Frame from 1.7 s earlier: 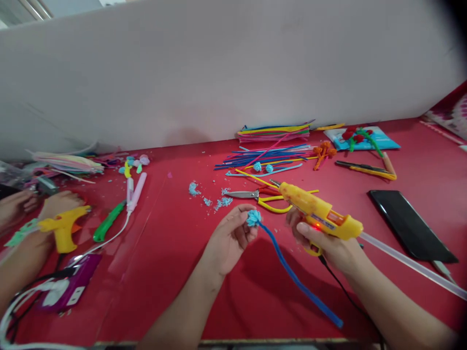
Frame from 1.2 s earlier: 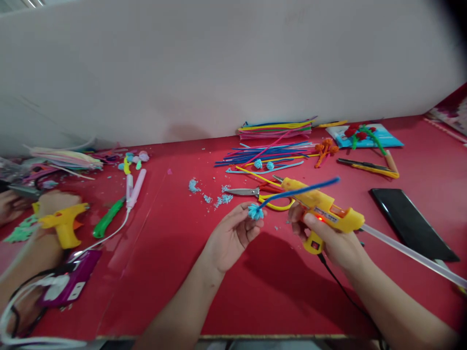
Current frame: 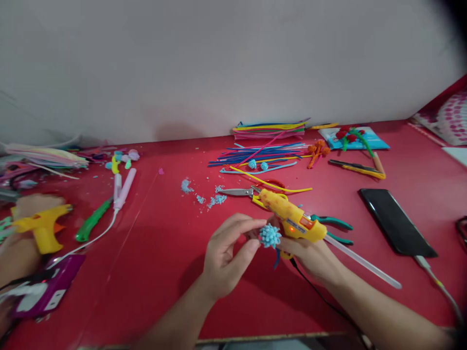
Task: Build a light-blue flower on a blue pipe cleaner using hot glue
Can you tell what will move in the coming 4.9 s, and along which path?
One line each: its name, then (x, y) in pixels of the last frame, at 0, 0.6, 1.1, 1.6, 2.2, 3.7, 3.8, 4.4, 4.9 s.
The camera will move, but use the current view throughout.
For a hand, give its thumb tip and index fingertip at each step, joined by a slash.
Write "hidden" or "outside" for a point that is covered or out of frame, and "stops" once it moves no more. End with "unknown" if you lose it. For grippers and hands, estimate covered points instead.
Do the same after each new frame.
yellow hot glue gun: (305, 224) (309, 232) (324, 231) (310, 246) (311, 232) (309, 237) (307, 239) (303, 238) (303, 238)
light-blue flower on a blue pipe cleaner: (270, 235) (272, 250) (282, 244) (260, 228) (240, 213) stops
left hand: (257, 239)/(268, 229) (248, 235)/(256, 225) (247, 222)/(242, 223) (259, 230)/(257, 218) (236, 210)/(241, 204) stops

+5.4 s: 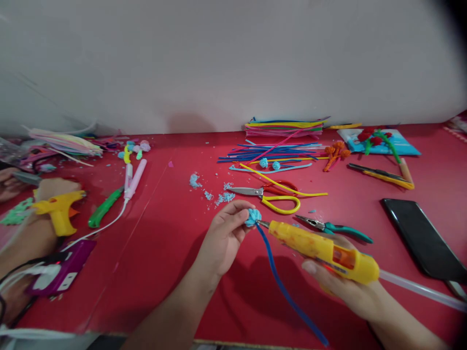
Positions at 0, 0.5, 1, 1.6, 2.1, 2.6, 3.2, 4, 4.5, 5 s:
yellow hot glue gun: (324, 251) (323, 250) (322, 251) (315, 249) (302, 269) (293, 277) (270, 273) stops
light-blue flower on a blue pipe cleaner: (253, 218) (253, 217) (253, 217) (252, 214) (254, 218) (243, 215) (257, 221) (270, 240) (280, 250) (279, 250)
left hand: (250, 211)/(252, 209) (250, 212)/(252, 209) (249, 211)/(251, 210) (250, 212)/(248, 205) (248, 213)/(249, 210) (239, 210)/(236, 205) (254, 213)/(256, 208) (267, 232)/(271, 231) (279, 243)/(279, 237) (281, 245)/(280, 241)
right hand: (299, 264)/(295, 268) (297, 262)/(299, 272) (299, 262)/(293, 263) (296, 259)/(310, 271) (289, 268)/(304, 273) (295, 266)/(301, 270) (282, 251)/(276, 244) (295, 223)/(285, 218) (292, 254)/(288, 254) (289, 251)/(284, 253)

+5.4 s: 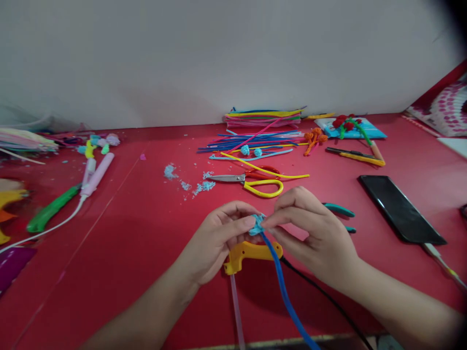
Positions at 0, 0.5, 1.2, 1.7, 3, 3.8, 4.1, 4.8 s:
yellow hot glue gun: (242, 254) (242, 254) (242, 254) (242, 254) (236, 248) (355, 176) (313, 204) (304, 211)
light-blue flower on a blue pipe cleaner: (256, 226) (254, 225) (259, 226) (260, 226) (235, 205) (212, 185) (223, 194) (229, 198)
left hand: (258, 221)/(258, 217) (246, 236)/(254, 222) (252, 237)/(262, 226) (252, 236)/(264, 228) (226, 216)/(233, 202) (208, 194)/(211, 175) (215, 190)/(223, 184) (221, 192)/(229, 186)
right hand: (272, 226)/(266, 230) (274, 231)/(277, 234) (271, 229)/(273, 234) (272, 228)/(275, 235) (260, 254)/(243, 244) (330, 203)/(306, 210) (293, 219)/(288, 220) (284, 227)/(277, 225)

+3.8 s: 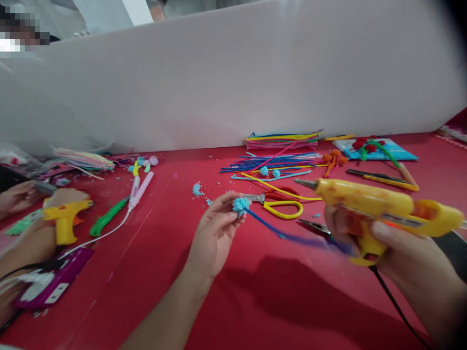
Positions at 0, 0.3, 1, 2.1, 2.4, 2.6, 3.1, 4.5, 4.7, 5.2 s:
yellow hot glue gun: (376, 206) (336, 230) (328, 236) (328, 235) (328, 235) (328, 235) (325, 239) (274, 270) stops
light-blue flower on a blue pipe cleaner: (242, 205) (251, 214) (255, 218) (254, 218) (254, 218) (254, 217) (253, 215) (269, 235) (280, 248) (280, 254)
left hand: (238, 213)/(240, 197) (244, 210)/(250, 205) (249, 212)/(255, 207) (251, 213)/(256, 208) (249, 213)/(255, 208) (250, 212)/(255, 207) (248, 212)/(253, 207) (266, 226)/(275, 224) (278, 241)/(285, 235) (280, 245)/(292, 246)
right hand: (354, 230)/(330, 234) (317, 243)/(312, 244) (309, 250)/(301, 248) (309, 252)/(302, 250) (310, 251)/(302, 247) (308, 253)/(302, 248) (302, 252)/(307, 255) (292, 228)/(289, 232) (294, 240)/(289, 245) (296, 239)/(293, 243)

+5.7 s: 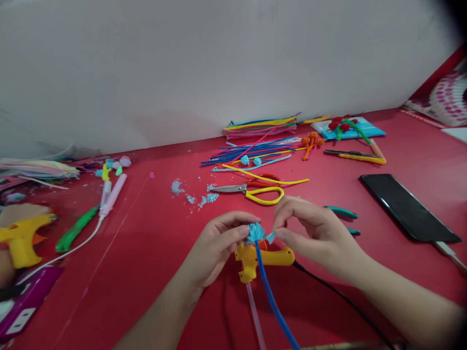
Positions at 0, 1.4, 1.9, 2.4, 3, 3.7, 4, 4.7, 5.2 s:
light-blue flower on a blue pipe cleaner: (255, 234) (254, 223) (248, 218) (254, 223) (256, 224) (261, 230) (260, 229) (257, 226) (264, 224)
small light-blue petal piece: (271, 237) (262, 225) hidden hidden hidden hidden hidden hidden hidden
left hand: (252, 228)/(257, 221) (249, 225)/(254, 215) (239, 223)/(245, 211) (246, 229)/(253, 218) (247, 232)/(255, 220) (247, 240)/(263, 229) (248, 239)/(266, 231) (244, 238)/(259, 229) (229, 226)/(234, 221)
right hand: (280, 228)/(282, 235) (265, 231)/(268, 235) (289, 206)/(294, 218) (267, 231)/(268, 235) (274, 213)/(282, 225) (273, 227)/(273, 236) (272, 228)/(274, 237) (270, 225)/(268, 227) (275, 222)/(269, 227)

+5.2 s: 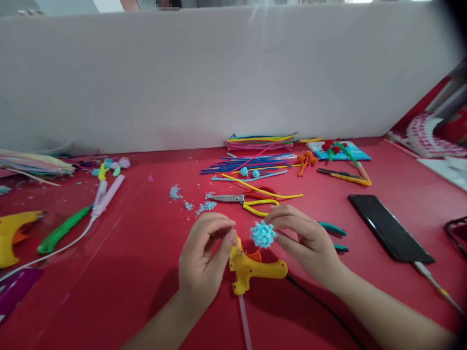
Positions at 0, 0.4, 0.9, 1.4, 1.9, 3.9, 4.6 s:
yellow hot glue gun: (248, 267) (248, 267) (248, 267) (243, 265) (280, 227) (294, 241) (286, 242)
light-blue flower on a blue pipe cleaner: (263, 234) (256, 235) (245, 230) (220, 209) (223, 217) (225, 215) (221, 213)
left hand: (230, 234)/(235, 229) (242, 251)/(242, 233) (244, 236)/(245, 226) (213, 208)/(217, 199) (218, 212)/(225, 205) (220, 212)/(225, 205) (217, 212)/(217, 202)
right hand: (273, 233)/(268, 237) (270, 235)/(265, 240) (266, 237)/(259, 236) (255, 283)/(246, 259) (274, 241)/(272, 230) (275, 257)/(283, 263) (271, 255)/(278, 265)

